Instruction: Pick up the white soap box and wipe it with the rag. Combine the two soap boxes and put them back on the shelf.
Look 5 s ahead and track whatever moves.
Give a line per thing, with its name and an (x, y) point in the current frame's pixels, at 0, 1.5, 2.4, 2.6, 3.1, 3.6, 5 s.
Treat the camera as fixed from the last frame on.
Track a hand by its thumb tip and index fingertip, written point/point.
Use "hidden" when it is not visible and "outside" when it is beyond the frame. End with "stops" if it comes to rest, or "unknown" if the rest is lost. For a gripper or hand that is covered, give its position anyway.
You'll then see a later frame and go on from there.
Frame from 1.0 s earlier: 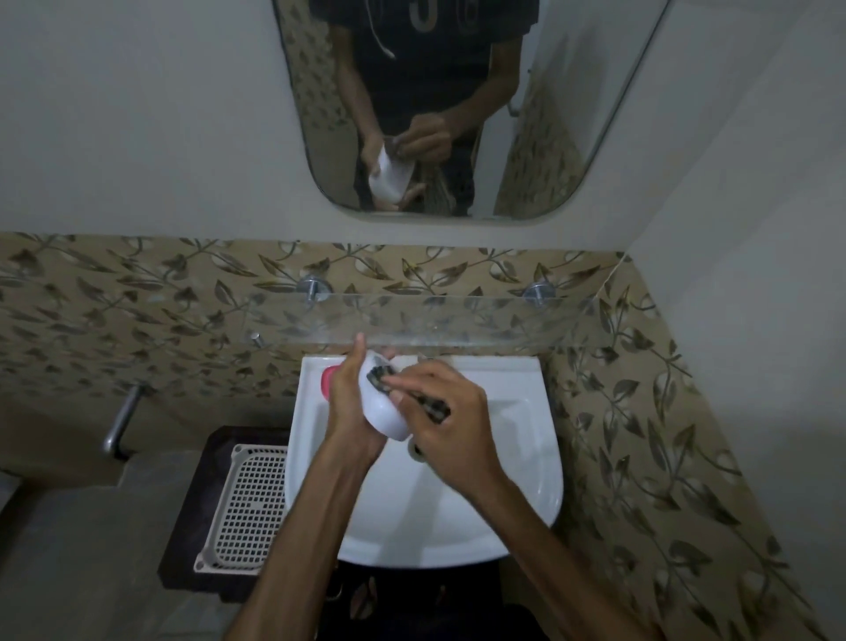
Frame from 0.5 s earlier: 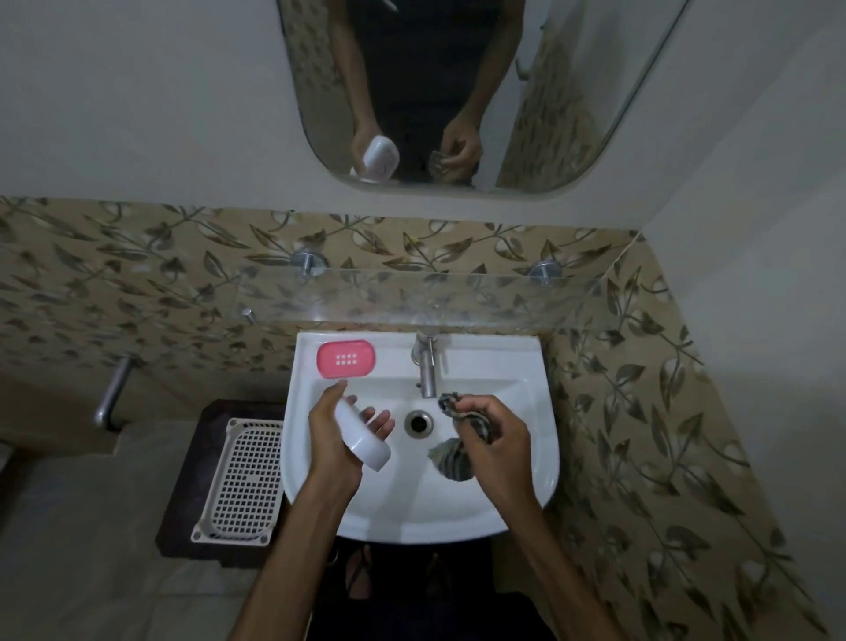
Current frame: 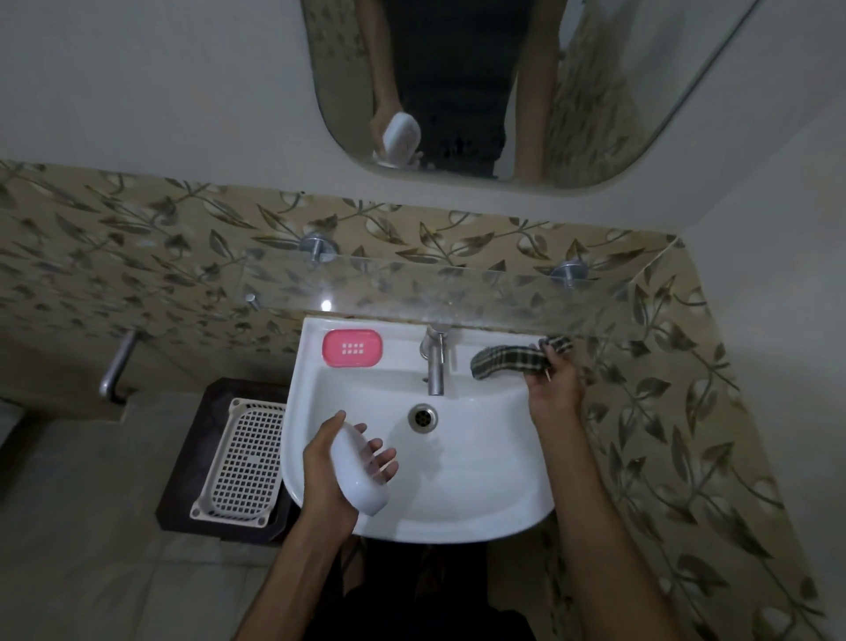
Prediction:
white soap box: (357, 469) (328, 408) (334, 374) (342, 367) (369, 379) (390, 391) hidden
pink perforated soap box: (353, 348) (353, 348) (364, 370) (375, 365) (398, 378) (420, 392) (454, 305)
green checkered rag: (518, 358) (487, 352) stops
left hand: (349, 415)/(370, 432) (300, 369)/(311, 382) (305, 364)/(327, 360) (338, 359)/(357, 351) (390, 395)/(384, 350) (406, 411)/(403, 345) (410, 314)/(416, 290)
right hand: (542, 352)/(546, 341) (349, 374)/(339, 325) (340, 391)/(365, 348) (356, 382)/(375, 345) (371, 398)/(384, 353) (398, 415)/(405, 353) (498, 299)/(495, 281)

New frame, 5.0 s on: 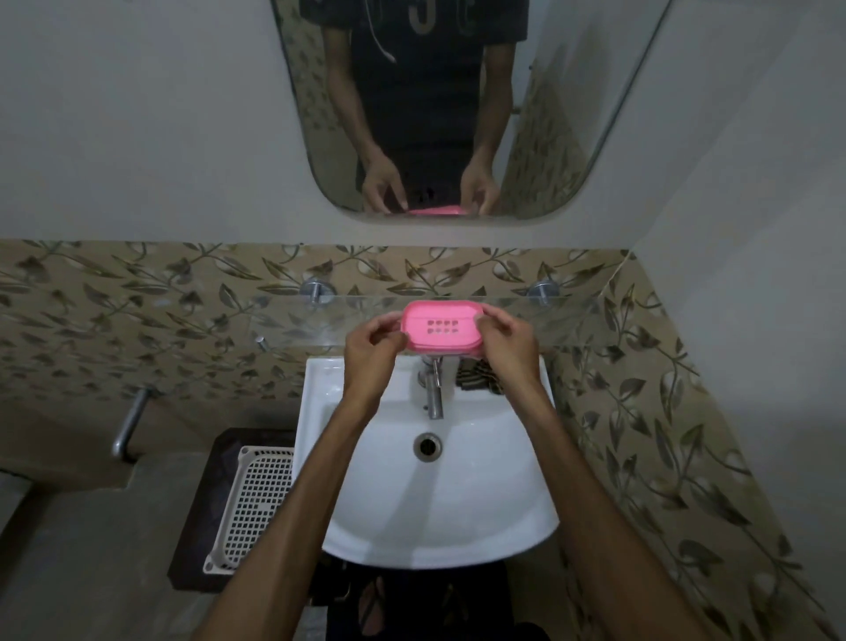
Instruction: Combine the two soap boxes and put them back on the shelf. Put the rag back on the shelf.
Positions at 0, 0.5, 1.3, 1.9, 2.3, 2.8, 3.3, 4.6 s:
green checkered rag: (477, 375) (477, 375) (477, 375) (488, 380) (486, 428) (469, 435) (433, 469) (254, 505)
left hand: (403, 339)/(407, 317) (409, 323)/(408, 308) (373, 352)/(373, 340) (405, 450)/(414, 444) (463, 413)/(483, 430) (418, 421)/(426, 418) (386, 485)/(389, 465) (245, 543)/(242, 528)
right hand: (480, 318)/(477, 303) (473, 309)/(474, 299) (518, 383)/(518, 379) (508, 383)/(504, 378) (517, 407)/(501, 389) (526, 428)/(513, 432) (479, 439)/(476, 430) (258, 474)/(257, 468)

